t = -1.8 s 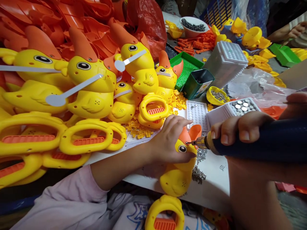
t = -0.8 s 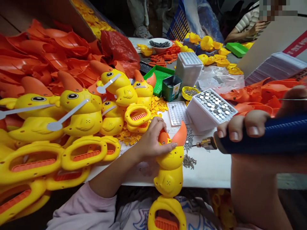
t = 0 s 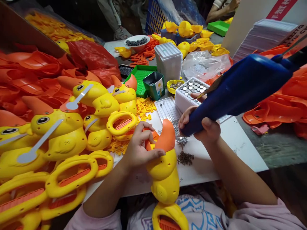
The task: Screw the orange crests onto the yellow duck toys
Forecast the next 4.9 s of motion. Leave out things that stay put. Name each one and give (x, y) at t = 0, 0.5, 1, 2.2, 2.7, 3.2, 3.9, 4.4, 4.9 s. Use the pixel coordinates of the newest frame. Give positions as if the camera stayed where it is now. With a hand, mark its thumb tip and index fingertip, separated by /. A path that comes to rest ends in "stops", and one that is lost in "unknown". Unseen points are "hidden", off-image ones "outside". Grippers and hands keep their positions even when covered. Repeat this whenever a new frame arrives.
blue electric screwdriver: (237, 91) (224, 96) (220, 97) (217, 116) (196, 130) (191, 132) (184, 136) hidden hidden
yellow duck toy with orange crest: (166, 182) (160, 180) (161, 178) (151, 176) stops
left hand: (164, 152)/(152, 146) (160, 146)/(146, 145) (161, 140)/(153, 141) (153, 136)/(141, 118) (149, 136)/(150, 118) (151, 137)/(151, 118) (151, 131)/(148, 118) (148, 131)/(147, 118) (152, 133)/(149, 118)
right hand: (202, 119)/(190, 112) (197, 120)/(190, 114) (195, 120)/(188, 112) unknown

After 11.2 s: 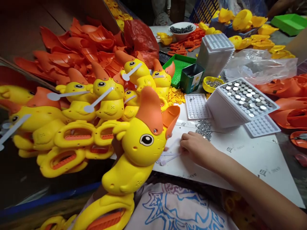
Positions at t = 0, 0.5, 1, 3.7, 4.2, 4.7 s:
blue electric screwdriver: hidden outside outside outside outside (284, 156)
yellow duck toy with orange crest: hidden (162, 164) (174, 164) hidden hidden hidden
yellow duck toy with orange crest: (145, 82) (145, 82) (145, 82) (146, 84) (185, 118) (186, 134)
white plastic pull tab: hidden (231, 108) (225, 132) hidden hidden hidden
right hand: (177, 151)/(180, 149) (213, 136)/(213, 133) (204, 132)/(212, 130) outside unknown

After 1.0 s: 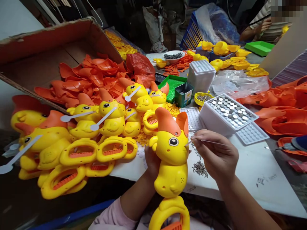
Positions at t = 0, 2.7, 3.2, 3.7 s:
blue electric screwdriver: (297, 144) outside (303, 145) (265, 162)
yellow duck toy with orange crest: (143, 102) (145, 104) (178, 132) (181, 146)
left hand: (149, 144)/(176, 137) (156, 127)/(154, 121) (177, 181)/(179, 167) (180, 192)/(182, 179)
right hand: (195, 143)/(200, 141) outside unknown

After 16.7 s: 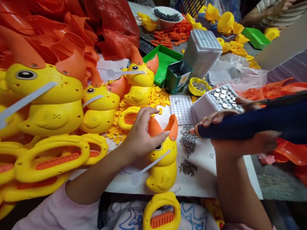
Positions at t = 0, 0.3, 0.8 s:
blue electric screwdriver: (254, 123) (250, 121) (242, 123)
left hand: (166, 131)/(160, 113) (168, 132)/(160, 112) (168, 132)/(164, 117)
right hand: (283, 135)/(239, 111) (261, 128)/(228, 117) (271, 130)/(232, 116)

